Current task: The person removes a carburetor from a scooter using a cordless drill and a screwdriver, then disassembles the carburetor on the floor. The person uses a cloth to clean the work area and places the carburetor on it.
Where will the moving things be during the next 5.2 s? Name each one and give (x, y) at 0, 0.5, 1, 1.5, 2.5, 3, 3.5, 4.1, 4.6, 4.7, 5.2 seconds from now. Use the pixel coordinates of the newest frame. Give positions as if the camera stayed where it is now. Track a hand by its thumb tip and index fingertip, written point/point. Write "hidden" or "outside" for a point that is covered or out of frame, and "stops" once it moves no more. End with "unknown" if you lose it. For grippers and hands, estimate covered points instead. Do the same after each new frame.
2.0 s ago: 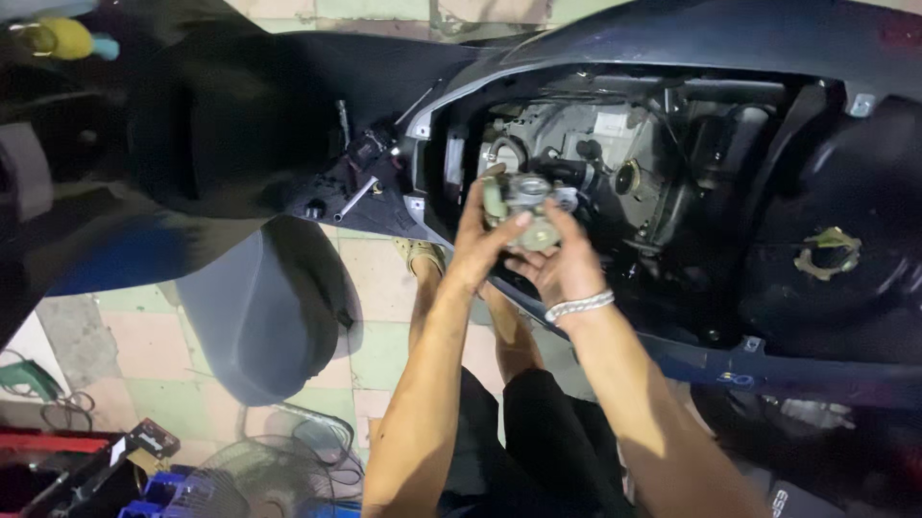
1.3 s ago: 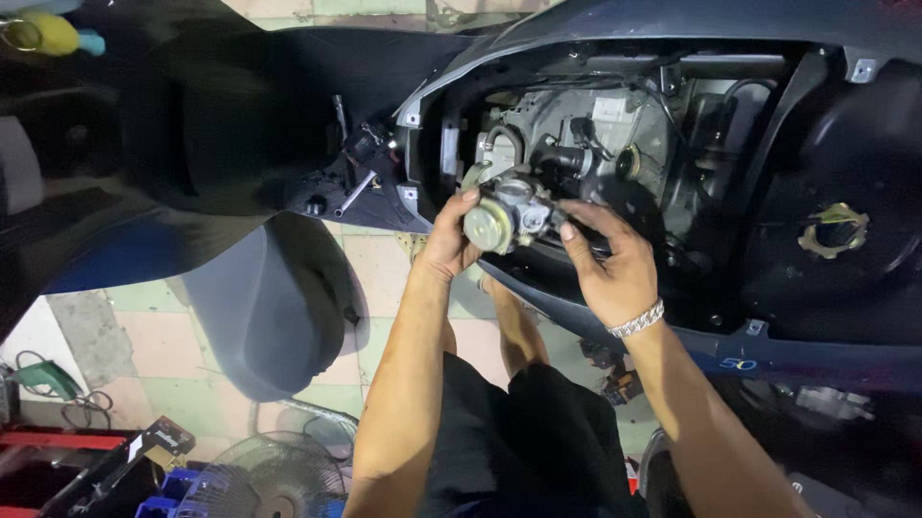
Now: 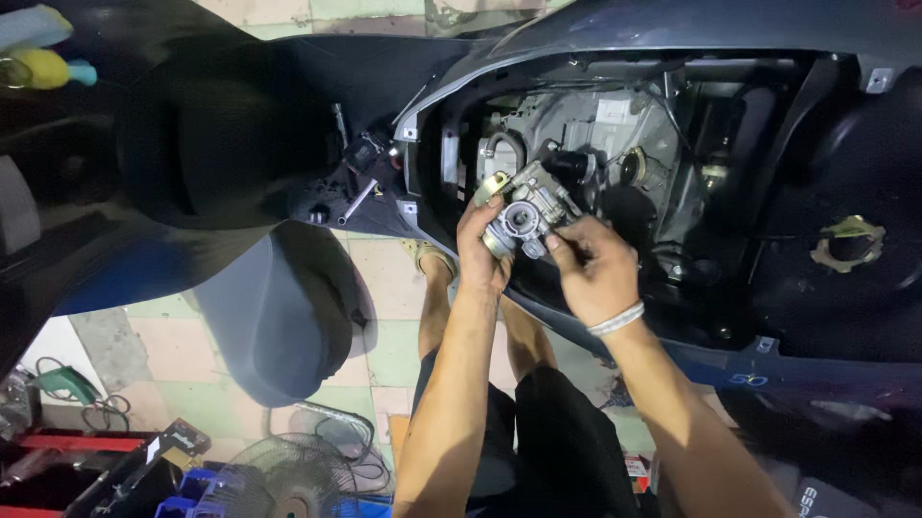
metal carburetor: (521, 213) (518, 208) (518, 212) (514, 206) (507, 169) (491, 165) (468, 174) stops
left hand: (492, 202)/(501, 180) (491, 196)/(498, 175) (495, 187)/(505, 184) (483, 196)/(489, 184) (536, 176)/(470, 139) (508, 183)/(451, 169) (348, 395)/(432, 345) outside outside outside outside
right hand: (554, 239)/(563, 239) (545, 238)/(555, 229) (541, 245)/(540, 232) (537, 233)/(541, 236) (535, 222)/(542, 182) (526, 226)/(531, 185) (414, 410)/(398, 342) outside outside outside outside

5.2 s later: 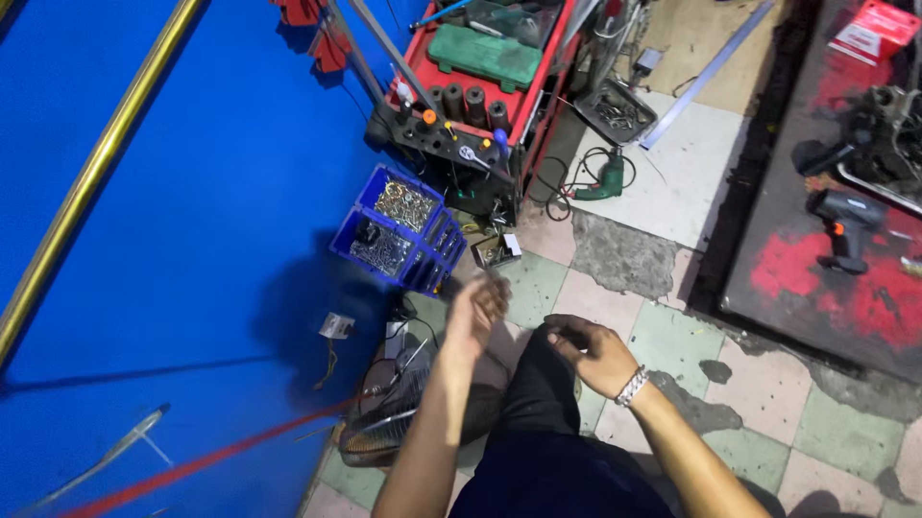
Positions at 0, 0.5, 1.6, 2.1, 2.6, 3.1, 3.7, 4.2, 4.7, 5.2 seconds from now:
yellow-handled screwdriver: hidden (446, 146) (722, 383) outside outside outside outside outside outside outside
left hand: (482, 279)/(496, 278) (449, 148)/(445, 147) (824, 337)/(827, 337) outside outside outside outside outside outside outside
right hand: (552, 339)/(548, 323) (524, 197)/(527, 195) (718, 369)/(712, 349) outside outside outside outside outside outside outside

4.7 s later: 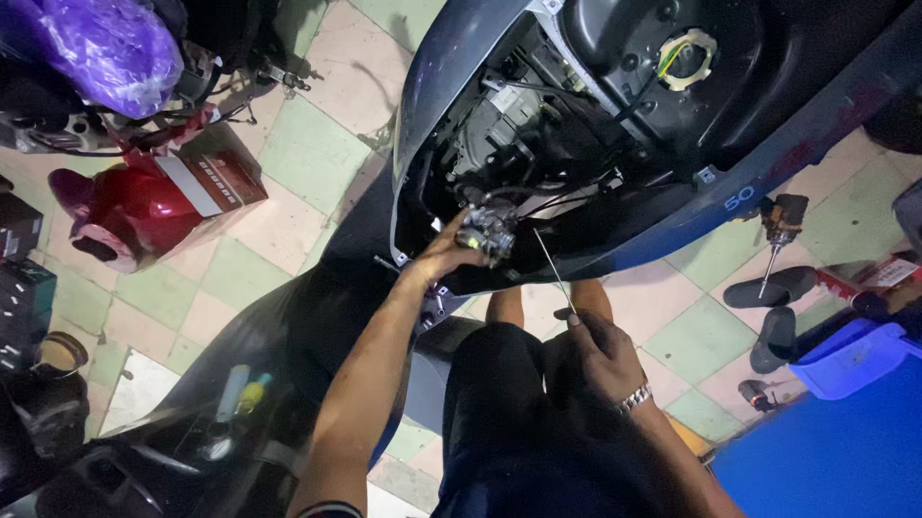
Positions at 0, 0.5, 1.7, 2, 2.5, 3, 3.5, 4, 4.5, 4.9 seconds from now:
metal carburetor: (488, 233) (506, 258) (512, 257) (510, 263) (507, 269) (501, 256) (508, 255) (510, 270) (500, 258) (504, 257)
yellow-handled screwdriver: (563, 291) (571, 311) (582, 300) (579, 306) (553, 273) (575, 287) (581, 287) (561, 281) (537, 240) (568, 244)
left hand: (484, 266)/(463, 211) (498, 288)/(501, 230) (507, 273)/(502, 228) (503, 274)/(500, 249) (497, 273)/(492, 256) (484, 264)/(487, 237) (497, 267)/(499, 228) (505, 273)/(500, 254) (483, 262)/(478, 250) (524, 274)/(489, 241)
right hand: (574, 318)/(563, 316) (584, 334)/(580, 328) (591, 318)/(589, 319) (588, 322)/(580, 325) (557, 286)/(550, 291) (588, 299)/(591, 316) (588, 297)/(599, 320) (560, 286)/(568, 302) (547, 258)/(544, 276) (551, 261)/(547, 267)

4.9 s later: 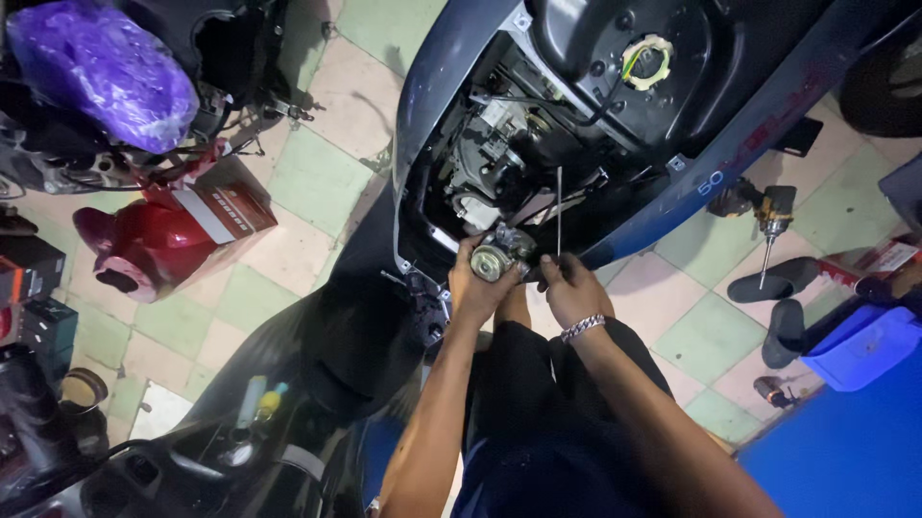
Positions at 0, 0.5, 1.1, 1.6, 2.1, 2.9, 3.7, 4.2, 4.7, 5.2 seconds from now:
metal carburetor: (500, 255) (554, 288) (714, 374) outside outside outside outside outside outside outside
yellow-handled screwdriver: (559, 237) (569, 224) (729, 263) outside outside outside outside outside outside outside
left hand: (520, 269)/(486, 241) (566, 339)/(523, 292) (675, 422)/(658, 380) outside outside outside outside outside outside outside
right hand: (544, 254)/(542, 261) (585, 255)/(557, 256) (758, 323)/(719, 306) outside outside outside outside/(881, 455) outside outside outside

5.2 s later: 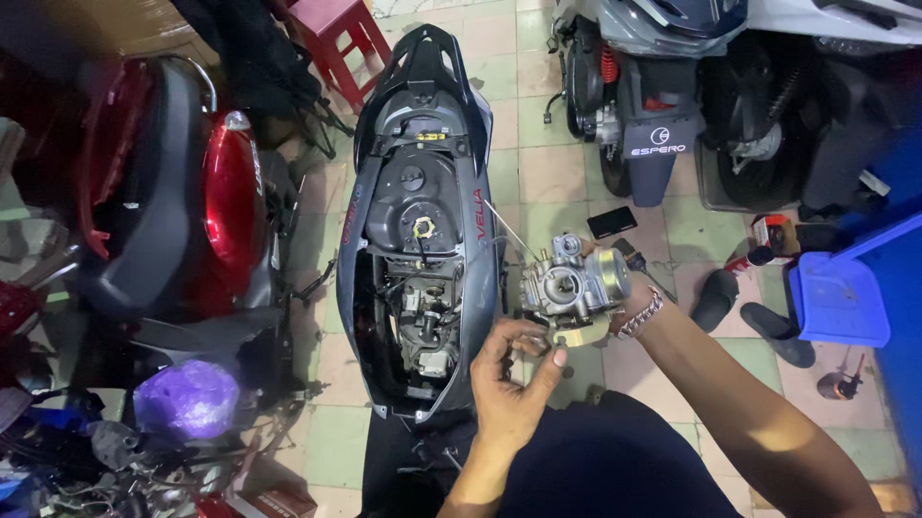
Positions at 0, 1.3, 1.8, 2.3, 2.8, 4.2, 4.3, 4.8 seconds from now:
metal carburetor: (573, 288) (526, 308) (568, 401) outside outside outside outside outside
yellow-handled screwdriver: (513, 236) (480, 266) (509, 407) outside outside outside outside outside
left hand: (561, 352)/(542, 332) (490, 339)/(491, 339) (588, 461)/(576, 460) outside outside outside outside outside
right hand: (577, 251)/(558, 255) (521, 268)/(508, 285) (528, 372)/(539, 395) outside outside outside outside (593, 506)/outside

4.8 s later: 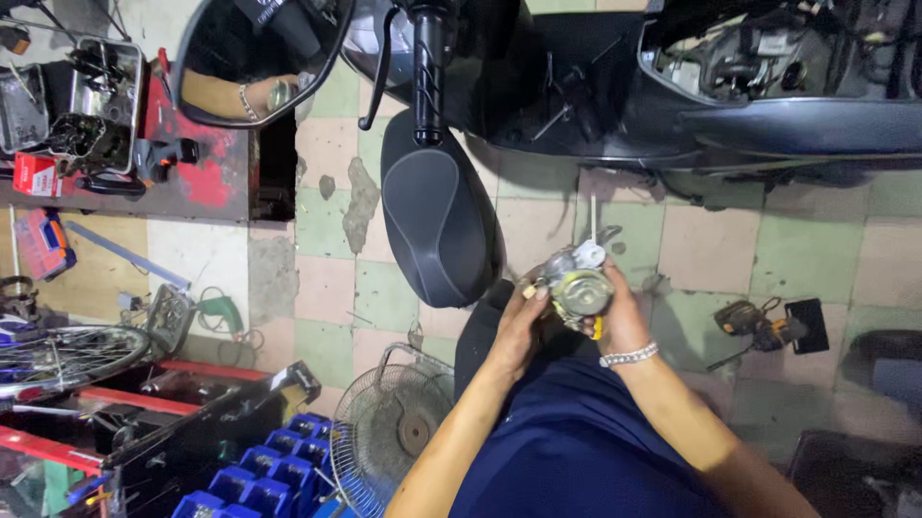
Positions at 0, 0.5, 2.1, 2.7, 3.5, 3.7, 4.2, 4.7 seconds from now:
metal carburetor: (576, 286) (582, 288) (544, 236) (546, 239) stops
yellow-handled screwdriver: (595, 295) (607, 316) (600, 250) stops
red and black cordless drill with long bit: (571, 86) hidden hidden (652, 239) (605, 273) (606, 273) (609, 275) (610, 282)
left hand: (539, 293)/(547, 273) (549, 262)/(562, 258) (534, 229)/(545, 225) (550, 247)/(550, 230) (555, 243)/(541, 225) (553, 243)/(541, 226) (555, 244)/(536, 225) (561, 246)/(540, 227)
right hand: (609, 261)/(579, 270) (615, 273)/(597, 279) (588, 168)/(589, 159) (600, 245)/(599, 240) (586, 282)/(590, 279) (587, 282)/(590, 279) (603, 287)/(603, 281) (604, 294)/(597, 285)

